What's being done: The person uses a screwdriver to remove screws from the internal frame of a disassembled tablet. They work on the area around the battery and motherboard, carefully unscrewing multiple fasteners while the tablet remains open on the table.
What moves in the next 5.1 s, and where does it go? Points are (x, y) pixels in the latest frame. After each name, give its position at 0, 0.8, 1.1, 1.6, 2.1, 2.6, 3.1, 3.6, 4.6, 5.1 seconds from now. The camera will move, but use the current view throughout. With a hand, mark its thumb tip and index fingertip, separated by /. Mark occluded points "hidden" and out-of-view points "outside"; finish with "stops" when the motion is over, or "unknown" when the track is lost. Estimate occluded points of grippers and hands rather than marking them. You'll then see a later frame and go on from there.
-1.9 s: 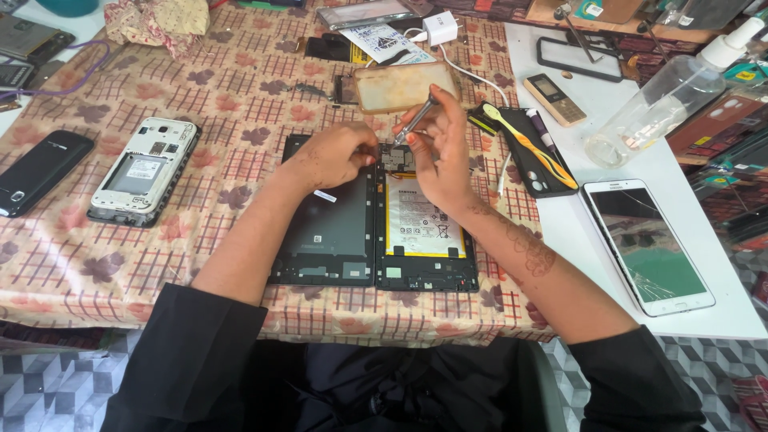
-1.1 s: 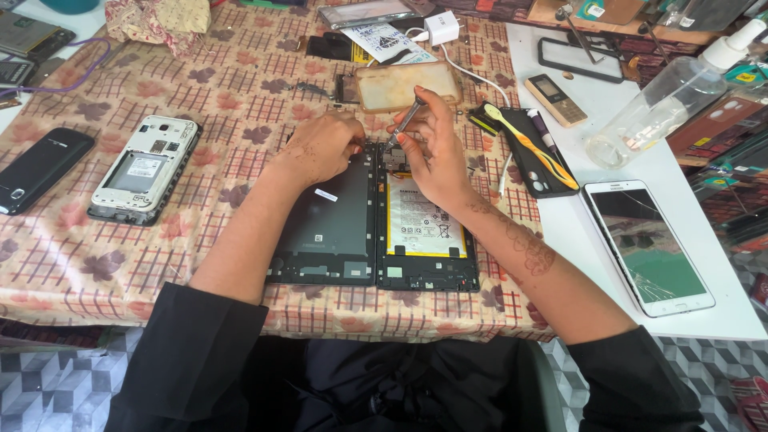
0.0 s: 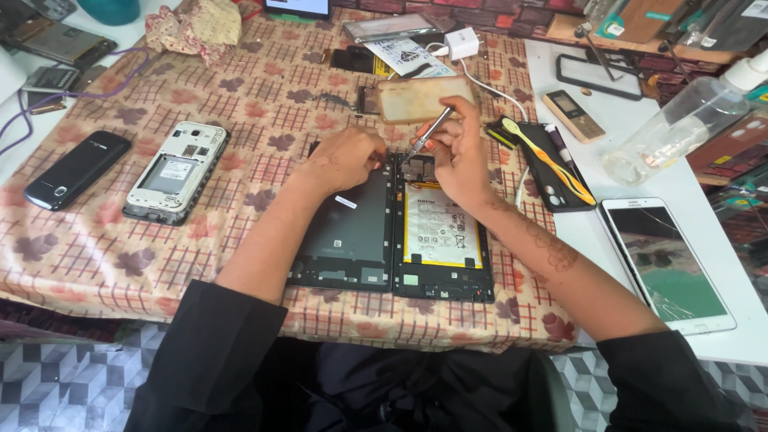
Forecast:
silver precision screwdriver: (430, 131) (411, 121) (422, 124) (417, 129) (415, 127) (416, 130) stops
right hand: (431, 141)/(441, 100) (414, 134)/(416, 83) (409, 137)/(430, 89) (408, 142)/(428, 94) (408, 143)/(427, 94) (410, 142)/(425, 95) (407, 147)/(424, 101) (406, 148)/(419, 103) (410, 144)/(427, 98) (405, 148)/(420, 105)

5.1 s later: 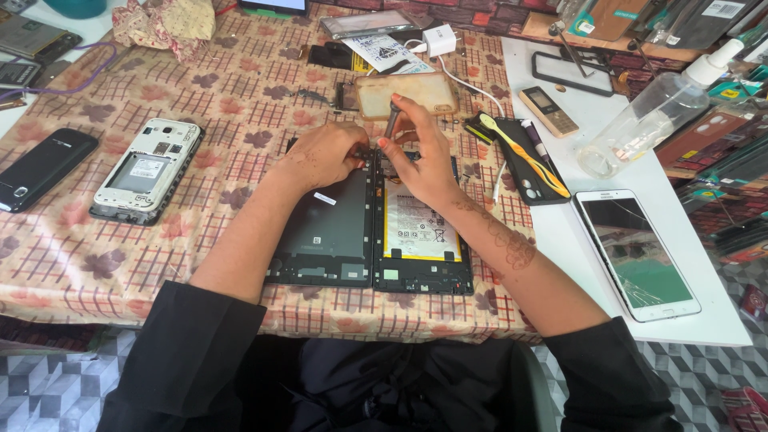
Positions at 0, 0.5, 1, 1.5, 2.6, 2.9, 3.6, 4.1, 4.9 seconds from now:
silver precision screwdriver: (390, 126) (395, 124) (393, 125) (395, 126) (401, 123) stops
left hand: (359, 163)/(359, 151) (358, 163)/(360, 152) (358, 163)/(361, 151) (358, 162)/(364, 152) (370, 163)/(377, 157) (372, 161)/(374, 157) (365, 160)/(373, 152) stops
right hand: (383, 142)/(396, 97) (390, 136)/(405, 87) (385, 143)/(402, 94) (385, 138)/(402, 92) (391, 137)/(413, 90) (401, 133)/(421, 87) (396, 135)/(415, 90) stops

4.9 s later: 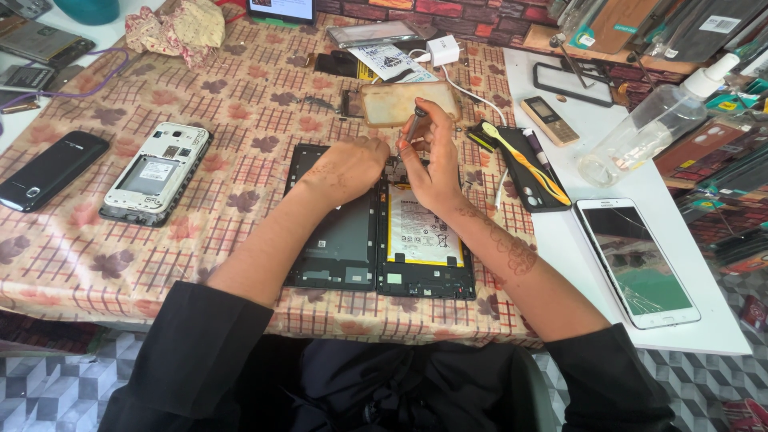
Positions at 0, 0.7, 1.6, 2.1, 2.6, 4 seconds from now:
left hand: (370, 163)/(375, 155) (363, 163)/(358, 160) (367, 166)/(361, 159) (372, 169)/(365, 162) (383, 178)/(367, 167) (362, 166)/(361, 161)

